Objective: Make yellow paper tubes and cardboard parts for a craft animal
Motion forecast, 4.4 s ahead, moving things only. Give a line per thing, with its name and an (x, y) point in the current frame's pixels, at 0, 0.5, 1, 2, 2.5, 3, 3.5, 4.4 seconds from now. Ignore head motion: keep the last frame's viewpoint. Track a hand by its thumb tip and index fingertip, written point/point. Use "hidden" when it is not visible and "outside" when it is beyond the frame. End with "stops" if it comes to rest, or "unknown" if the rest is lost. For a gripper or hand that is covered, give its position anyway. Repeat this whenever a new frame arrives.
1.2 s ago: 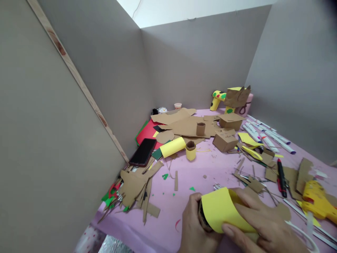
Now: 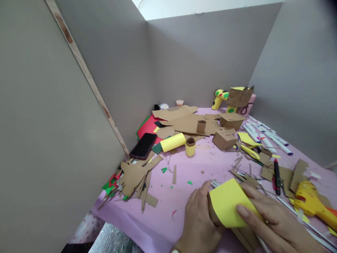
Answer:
yellow paper sleeve: (231, 203) (236, 203) (216, 204) (199, 227) (196, 220) (193, 225) (199, 230) (196, 223)
brown cardboard tube: (213, 212) (220, 214) (214, 214) (201, 214) (195, 204) (198, 209) (205, 207) (217, 230)
left hand: (220, 218)/(209, 184) (221, 216)/(213, 182) (224, 225)/(193, 185) (211, 231)/(197, 191) (203, 218)/(184, 187) (202, 220)/(185, 184) (206, 239)/(193, 195) (198, 239)/(185, 212)
right hand: (237, 209)/(235, 223) (241, 211)/(238, 220) (221, 220)/(219, 192) outside/(197, 191) (192, 241)/(194, 192) (202, 232)/(191, 195) (206, 226)/(198, 193) unknown

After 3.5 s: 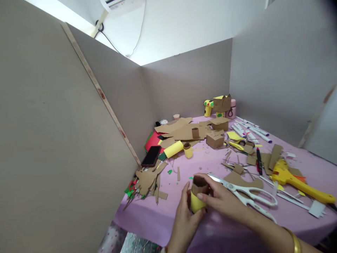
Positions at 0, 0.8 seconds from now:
yellow paper sleeve: (197, 202) (193, 197)
brown cardboard tube: (200, 187) (207, 198)
left hand: (204, 210)/(192, 183) (197, 208)/(184, 189)

